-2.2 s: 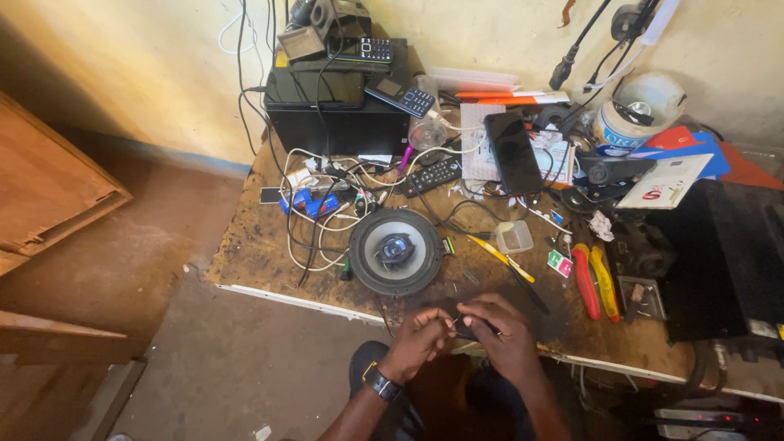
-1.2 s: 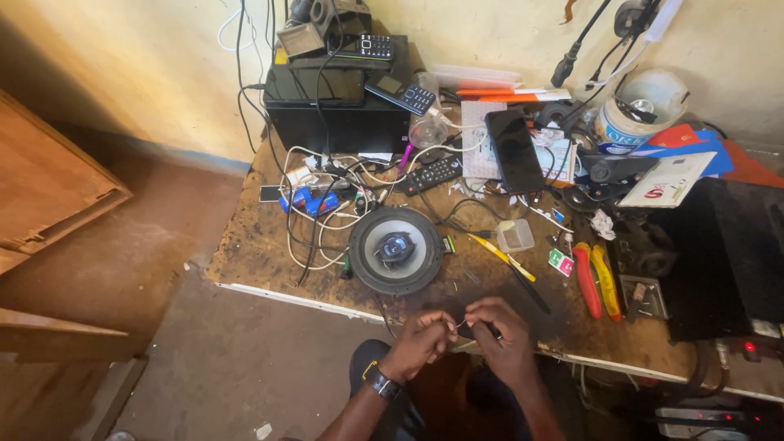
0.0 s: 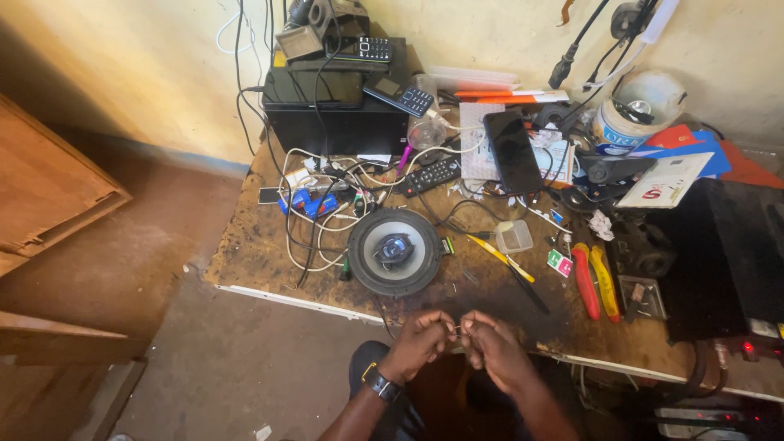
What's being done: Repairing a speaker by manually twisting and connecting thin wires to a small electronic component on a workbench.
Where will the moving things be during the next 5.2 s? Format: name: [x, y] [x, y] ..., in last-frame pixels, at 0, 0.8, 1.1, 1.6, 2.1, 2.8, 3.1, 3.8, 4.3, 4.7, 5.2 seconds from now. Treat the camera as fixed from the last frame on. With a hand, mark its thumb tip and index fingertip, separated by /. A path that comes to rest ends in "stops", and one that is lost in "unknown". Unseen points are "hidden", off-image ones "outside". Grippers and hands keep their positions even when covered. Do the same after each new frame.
right hand: [466, 324]/[466, 336] [470, 331]/[460, 324] [467, 328]/[466, 337] [474, 326]/[464, 319] [467, 337]/[462, 328] [476, 310]/[475, 321] [470, 321]/[467, 312] [477, 309]/[471, 309] [466, 326]/[463, 325] [467, 328]/[461, 331] [473, 323]/[468, 331]

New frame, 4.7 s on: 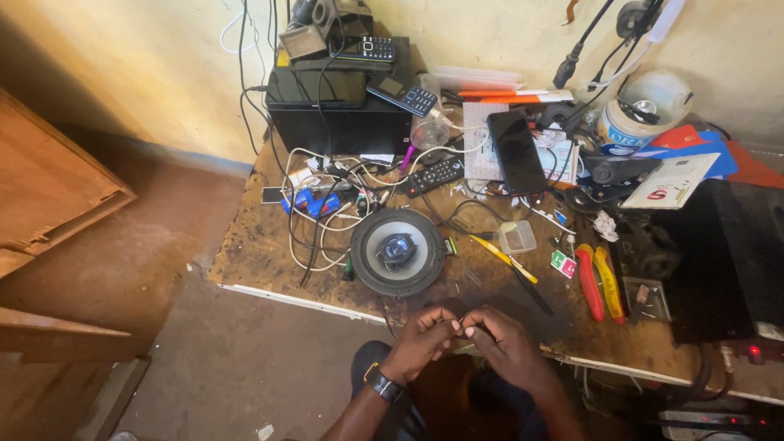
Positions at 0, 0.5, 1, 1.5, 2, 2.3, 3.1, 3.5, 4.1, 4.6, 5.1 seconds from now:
right hand: [470, 328]/[464, 332] [476, 323]/[471, 331] [474, 327]/[466, 328] [481, 329]/[481, 301] [477, 334]/[485, 310] [480, 334]/[487, 313] [485, 326]/[485, 320] [488, 326]/[487, 312] [484, 327]/[482, 315] [487, 326]/[489, 321] [488, 325]/[484, 310]

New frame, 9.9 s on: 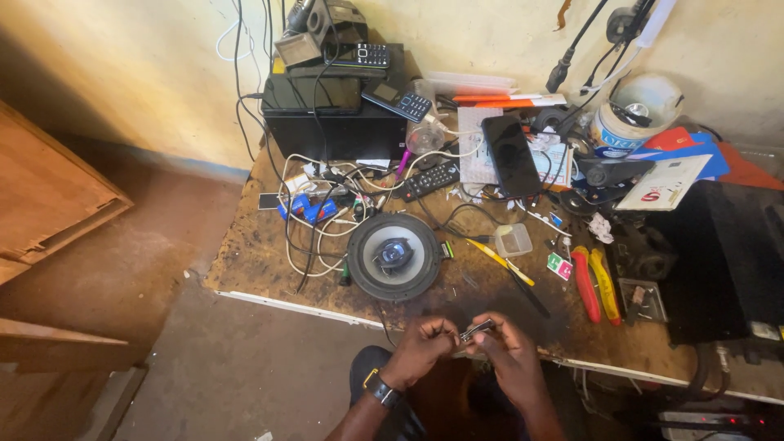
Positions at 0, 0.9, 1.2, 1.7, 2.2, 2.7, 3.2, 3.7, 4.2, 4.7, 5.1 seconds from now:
thin black speaker wire: [458, 338] [456, 327] [455, 327] [456, 330] [455, 333] [456, 333] [447, 328] [443, 326] stops
metal nail clipper: [477, 331] [479, 324] [476, 320] [476, 322] [476, 323] [483, 320] [495, 326] [489, 329] [488, 323] [484, 321] [487, 316]
left hand: [454, 340]/[456, 345] [451, 328]/[458, 335] [449, 329]/[464, 339] [452, 333]/[462, 348] [452, 337]/[461, 352] [451, 338]/[462, 353] [444, 331]/[459, 329] [447, 335]/[453, 332] [456, 329]/[458, 317] [457, 326]/[456, 331] [460, 325]/[467, 316]
right hand: [478, 334]/[473, 324] [479, 340]/[485, 311] [479, 332]/[482, 307] [480, 329]/[478, 309] [480, 328]/[476, 311] [485, 320]/[485, 304] [495, 333]/[499, 311] [485, 336]/[481, 316] [486, 334]/[485, 319] [483, 332]/[488, 316] [486, 327]/[491, 310]

